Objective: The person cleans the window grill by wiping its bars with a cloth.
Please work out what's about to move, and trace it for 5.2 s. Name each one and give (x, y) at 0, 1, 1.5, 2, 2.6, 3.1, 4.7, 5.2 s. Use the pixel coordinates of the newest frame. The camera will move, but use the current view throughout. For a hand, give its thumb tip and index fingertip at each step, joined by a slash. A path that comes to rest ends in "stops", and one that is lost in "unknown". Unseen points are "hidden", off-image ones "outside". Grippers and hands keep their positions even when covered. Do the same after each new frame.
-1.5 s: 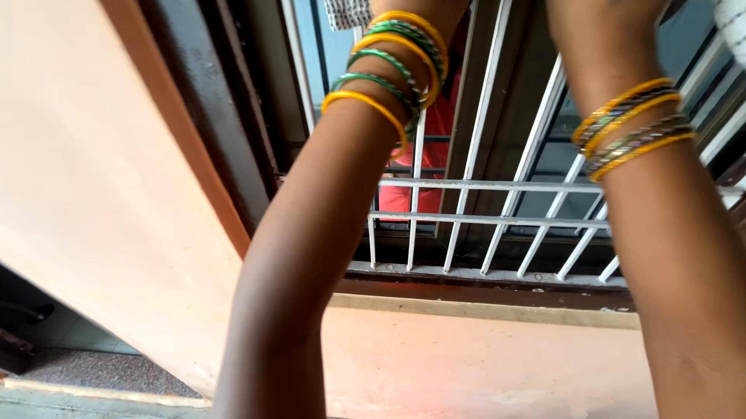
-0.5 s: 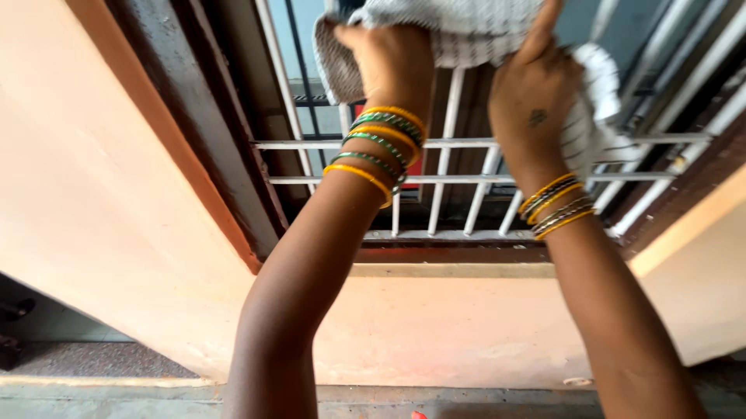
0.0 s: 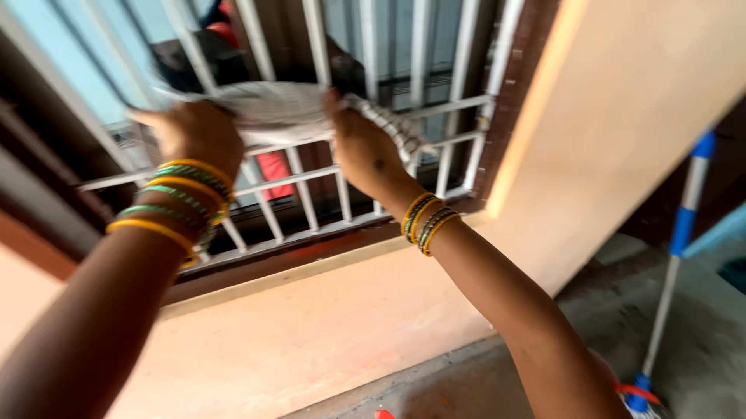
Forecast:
white cloth with dark stripes: (283, 113) outside (578, 16) outside (439, 56) outside (416, 16) outside
right hand: (345, 135)/(342, 87) outside outside (482, 34)/outside (490, 99)/(504, 69) outside (450, 56)/outside outside

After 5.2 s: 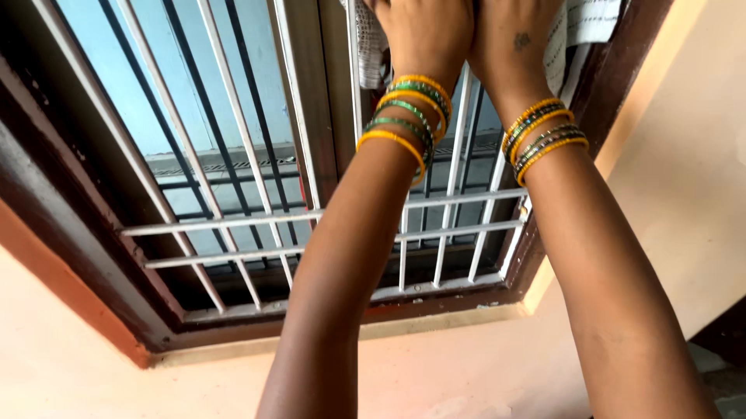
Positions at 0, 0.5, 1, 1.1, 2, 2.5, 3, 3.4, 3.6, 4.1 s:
white cloth with dark stripes: (577, 26) (473, 52) (443, 146) (450, 154) (311, 83) (333, 107) (317, 102) (320, 101) (318, 120) (325, 143)
right hand: (474, 6)/(476, 10) (461, 48)/(485, 32) (453, 201)/(470, 176) (469, 202)/(475, 179) unknown

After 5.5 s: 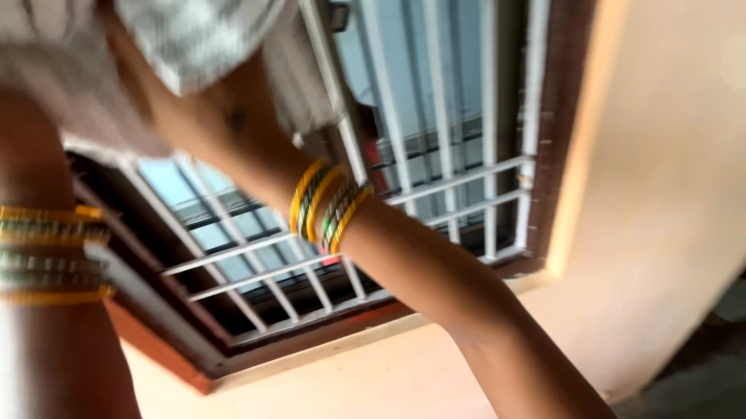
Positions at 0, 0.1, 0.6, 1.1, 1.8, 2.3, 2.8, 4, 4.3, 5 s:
white cloth with dark stripes: (134, 58) (111, 88) (100, 127) (144, 167) (197, 235) (197, 241) (203, 233) stops
left hand: (50, 24)/outside (11, 21)/outside (41, 72)/outside (137, 173)/(114, 180) (188, 256)/(152, 248) (197, 256)/(160, 240) (213, 251)/(187, 233) (208, 251)/(190, 228) stops
right hand: (129, 84)/(105, 34) (98, 63)/(72, 15) (83, 68)/(99, 40) (160, 179)/(159, 135) (203, 253)/(218, 215) (203, 251)/(220, 224) (213, 251)/(228, 233) (203, 253)/(213, 241) (205, 250)/(214, 240) (207, 250)/(216, 234)

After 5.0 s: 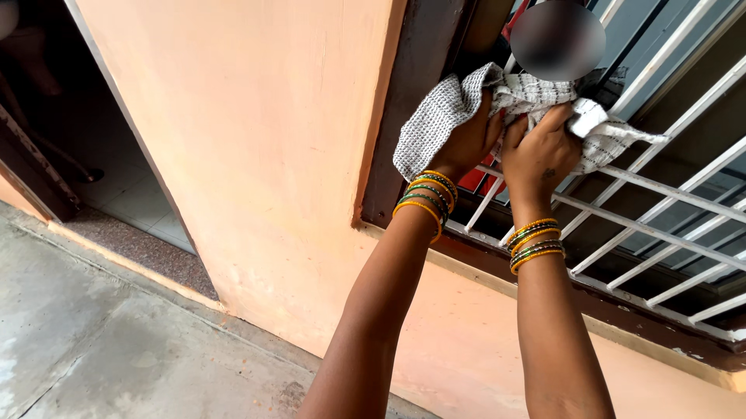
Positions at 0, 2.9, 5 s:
white cloth with dark stripes: (522, 102) outside outside
left hand: (500, 119)/(487, 90) outside outside
right hand: (527, 117)/(556, 109) outside unknown

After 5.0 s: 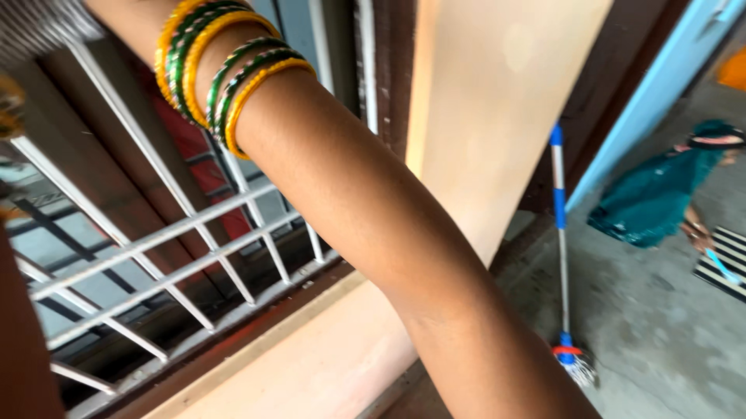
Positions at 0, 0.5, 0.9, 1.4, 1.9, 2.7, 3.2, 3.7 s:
white cloth with dark stripes: (41, 23) (106, 72) (155, 109) (200, 143) (219, 168) (27, 72) outside outside
left hand: (125, 46)/(88, 34) (101, 2)/outside (104, 29)/(44, 11) (207, 177)/(175, 178) (224, 209)/(195, 197) outside outside (30, 1)/outside

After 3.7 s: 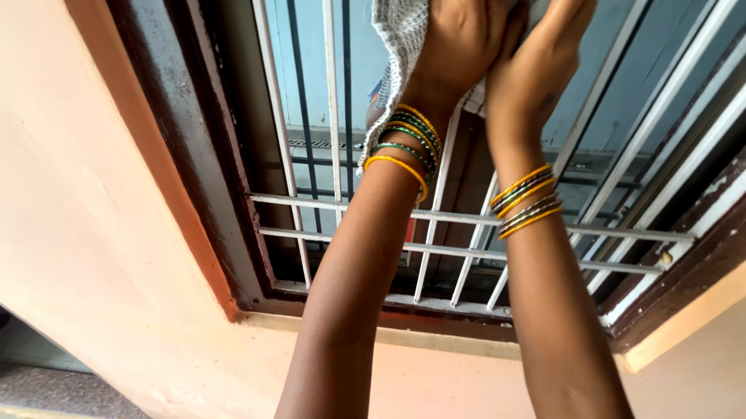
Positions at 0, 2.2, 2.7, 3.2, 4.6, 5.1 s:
white cloth with dark stripes: (402, 41) hidden hidden (366, 108) hidden hidden

